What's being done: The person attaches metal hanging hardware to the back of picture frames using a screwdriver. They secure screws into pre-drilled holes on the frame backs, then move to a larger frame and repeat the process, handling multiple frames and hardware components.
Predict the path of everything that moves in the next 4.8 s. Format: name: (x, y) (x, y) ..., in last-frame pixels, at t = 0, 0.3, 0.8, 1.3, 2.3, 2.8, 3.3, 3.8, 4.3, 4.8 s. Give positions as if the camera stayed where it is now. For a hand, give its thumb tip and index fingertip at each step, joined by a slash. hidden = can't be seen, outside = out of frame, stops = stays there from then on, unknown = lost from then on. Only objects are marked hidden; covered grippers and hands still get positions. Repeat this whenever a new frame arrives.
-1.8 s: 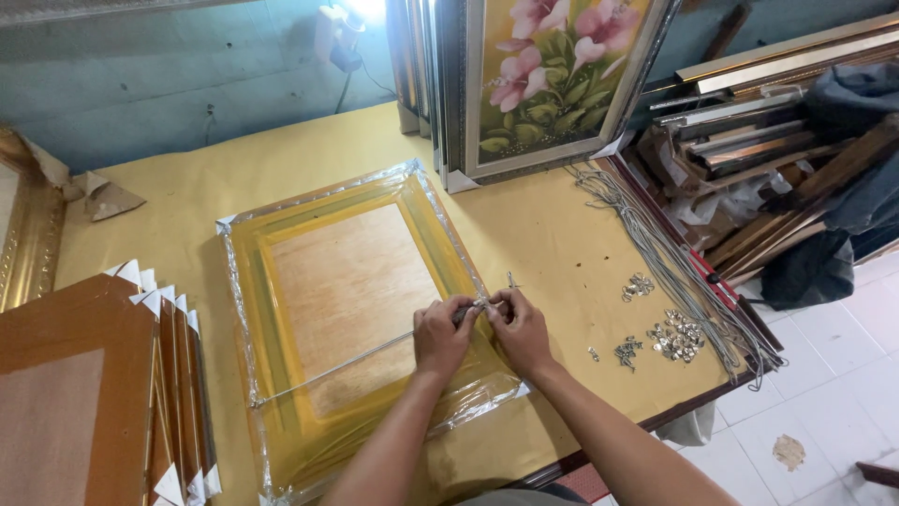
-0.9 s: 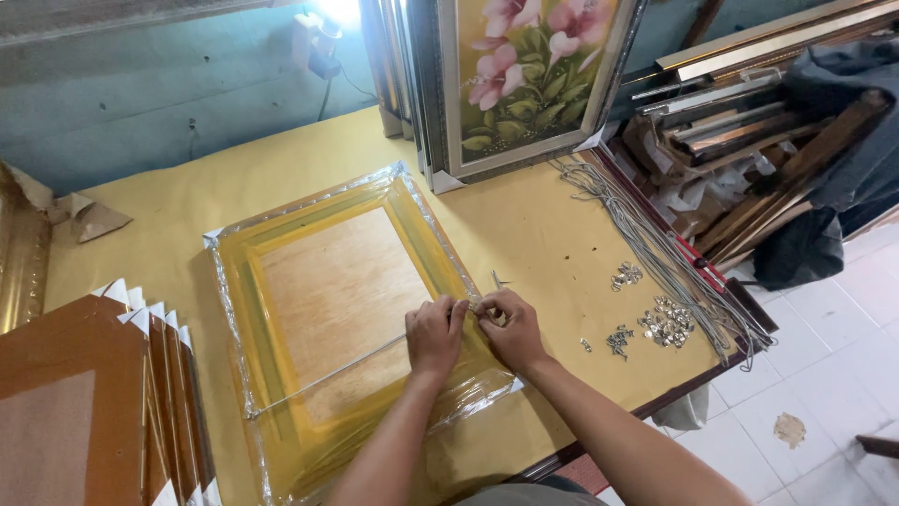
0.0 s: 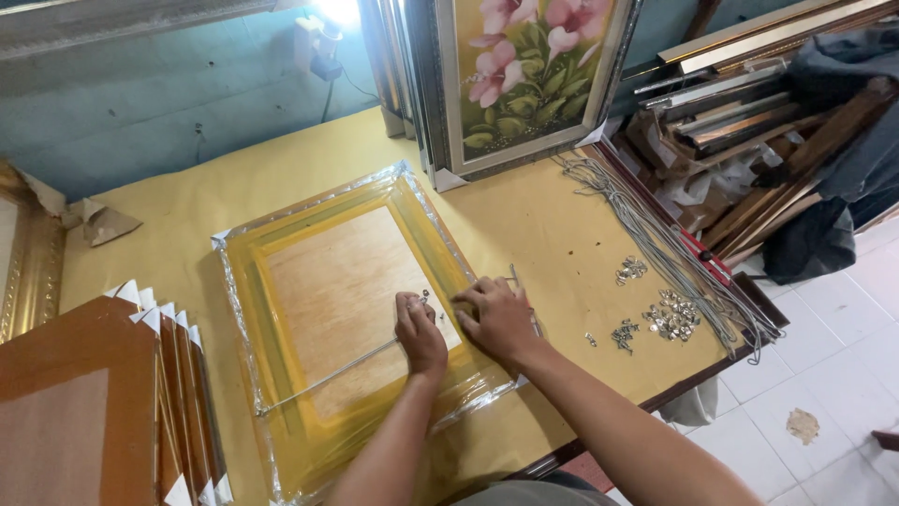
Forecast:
yellow plastic-wrapped picture frame: (360, 320) (360, 320) (360, 320) (360, 320) (370, 301) (370, 316) (348, 329) stops
screwdriver with clear and red handle: (523, 298) (523, 298) (523, 298) (523, 298) (558, 291) (314, 428) outside outside outside outside
gray hanging cord with metal rings: (351, 365) (348, 363) (360, 359) (375, 350) (388, 359) stops
left hand: (410, 300)/(425, 307) (412, 297)/(425, 305) (479, 305)/(468, 308) (481, 297)/(478, 308) (308, 411)/(251, 412) (348, 432)/(284, 412) (307, 471)/(283, 426) (307, 466)/(279, 425) (306, 467)/(278, 424) (286, 451)/(248, 435)
right hand: (458, 312)/(456, 303) (442, 317)/(440, 314) (603, 297)/(604, 295) (662, 313)/(648, 309) (525, 319)/(525, 304) (471, 344)/(472, 301) (282, 412)/(274, 384) (242, 427)/(249, 407) (218, 434)/(228, 414) (215, 457)/(193, 377)

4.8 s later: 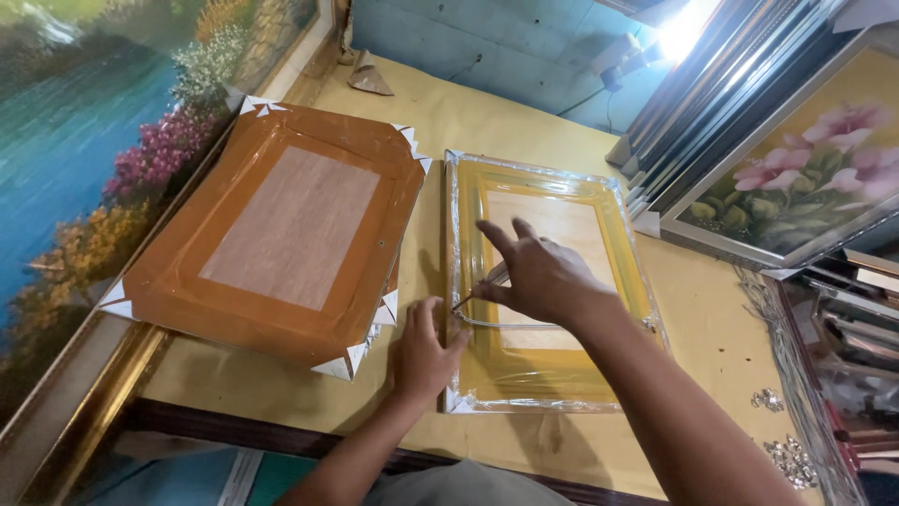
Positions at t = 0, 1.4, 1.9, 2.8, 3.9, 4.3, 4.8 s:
gray hanging cord with metal rings: (541, 326) (536, 323) (528, 325) (530, 327) (510, 330) (530, 327) (531, 327)
left hand: (467, 332)/(439, 299) (449, 318)/(448, 316) (451, 324)/(448, 322) (450, 317)/(450, 311) stops
right hand: (473, 293)/(481, 225) (514, 277)/(472, 284) (498, 265)/(499, 244) (500, 266)/(497, 248) (499, 287)/(486, 263) (518, 277)/(475, 253) (508, 275)/(497, 245)

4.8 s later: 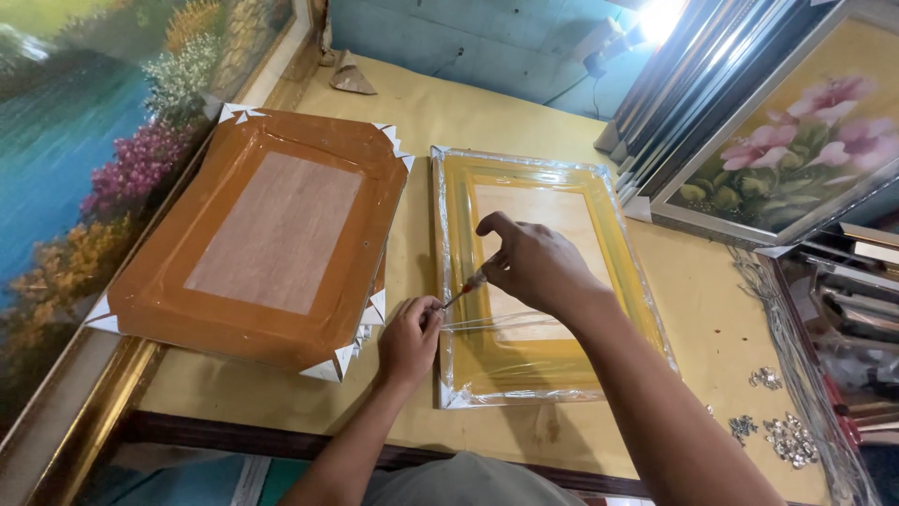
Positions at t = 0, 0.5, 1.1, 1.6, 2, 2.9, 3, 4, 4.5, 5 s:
screwdriver with clear and red handle: (476, 280) (479, 289) (506, 266) (547, 294) (595, 291) (659, 278) stops
gray hanging cord with metal rings: (525, 319) (524, 320) (523, 316) (519, 315) (561, 310) (569, 303) (569, 303) (563, 303) stops
left hand: (438, 314)/(440, 306) (437, 312)/(439, 306) (441, 313)/(437, 311) (469, 312)/(468, 305) (556, 301)/(551, 296) (619, 326)/(620, 321) (618, 325)/(620, 319) (616, 334)/(618, 323) stops
right hand: (493, 270)/(481, 240) (491, 286)/(474, 272) (516, 268)/(531, 255) (559, 318)/(570, 307) (591, 319)/(592, 312) (620, 321)/(620, 323) (624, 320)/(621, 314) (624, 323)/(620, 316) (625, 325)/(622, 313) (619, 337)/(623, 325)

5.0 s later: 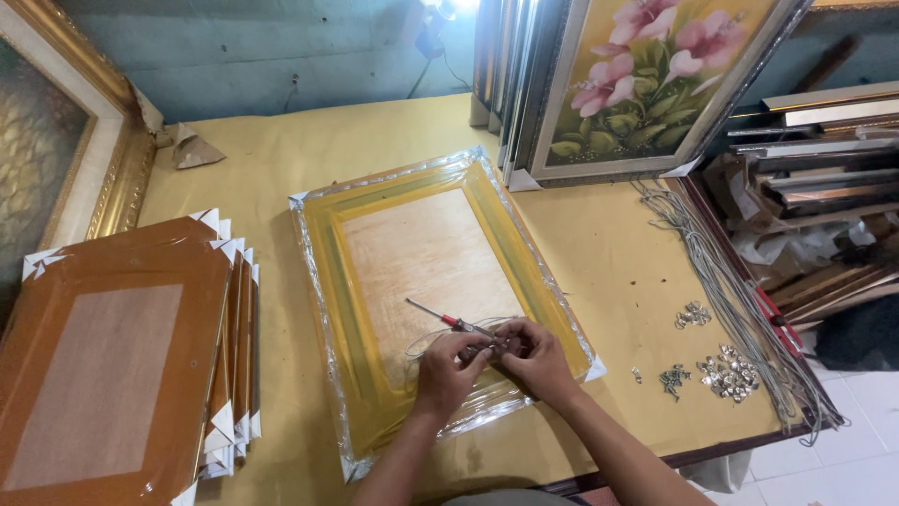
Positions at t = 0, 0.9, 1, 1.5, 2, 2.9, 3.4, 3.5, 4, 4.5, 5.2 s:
gray hanging cord with metal rings: (426, 340) (425, 338) (425, 337) (426, 335) (425, 335) (426, 333) (428, 332) (429, 331) (443, 327) (445, 326) (452, 323)
right hand: (497, 354)/(497, 339) (493, 344)/(489, 331) (491, 345)/(489, 331) (494, 345)/(490, 329) (496, 346)/(488, 330) (490, 346)/(493, 332) (495, 357)/(498, 349) (494, 356)/(500, 353) (540, 317)/(543, 314) (695, 363)/(696, 354) (685, 338)/(679, 329)

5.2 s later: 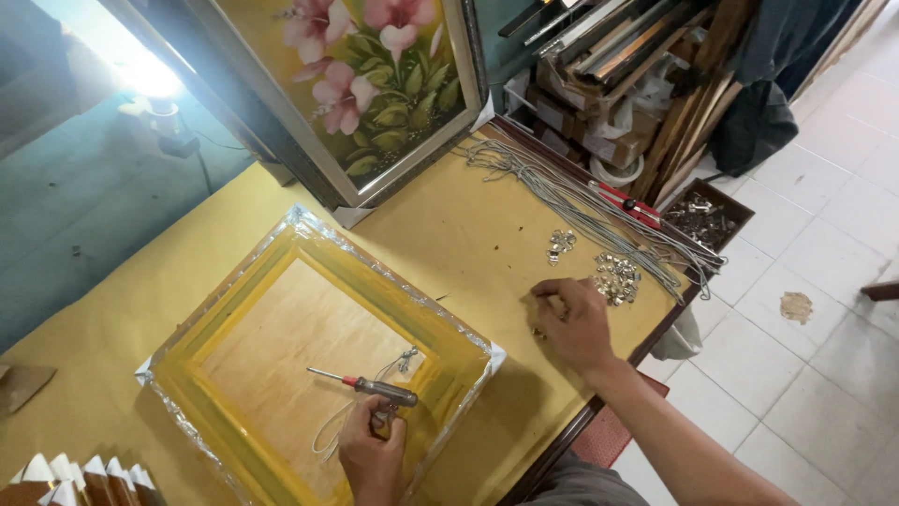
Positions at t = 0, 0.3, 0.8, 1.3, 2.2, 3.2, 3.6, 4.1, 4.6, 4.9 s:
screwdriver with clear and red handle: (361, 384) (363, 383) (347, 353) (339, 362) stops
gray hanging cord with metal rings: (337, 416) (323, 426) (317, 434) (328, 410) (301, 459) (302, 466) (301, 464) stops
left hand: (391, 423)/(388, 407) (372, 406)/(375, 429) (371, 423)/(362, 412) (338, 415)/(340, 405) (357, 415)/(353, 410) (357, 419)/(353, 415) (360, 427)/(356, 430) (353, 408)/(354, 401) (362, 417)/(363, 412) (368, 408)/(352, 400)
right hand: (541, 298)/(533, 292) (399, 424)/(390, 388) (382, 339)/(369, 328) (367, 392)/(361, 385) (366, 403)/(367, 398) (365, 402)/(368, 397) (360, 401)/(370, 399) (368, 403)/(374, 402) (374, 387)/(374, 393) (363, 405)/(364, 399)

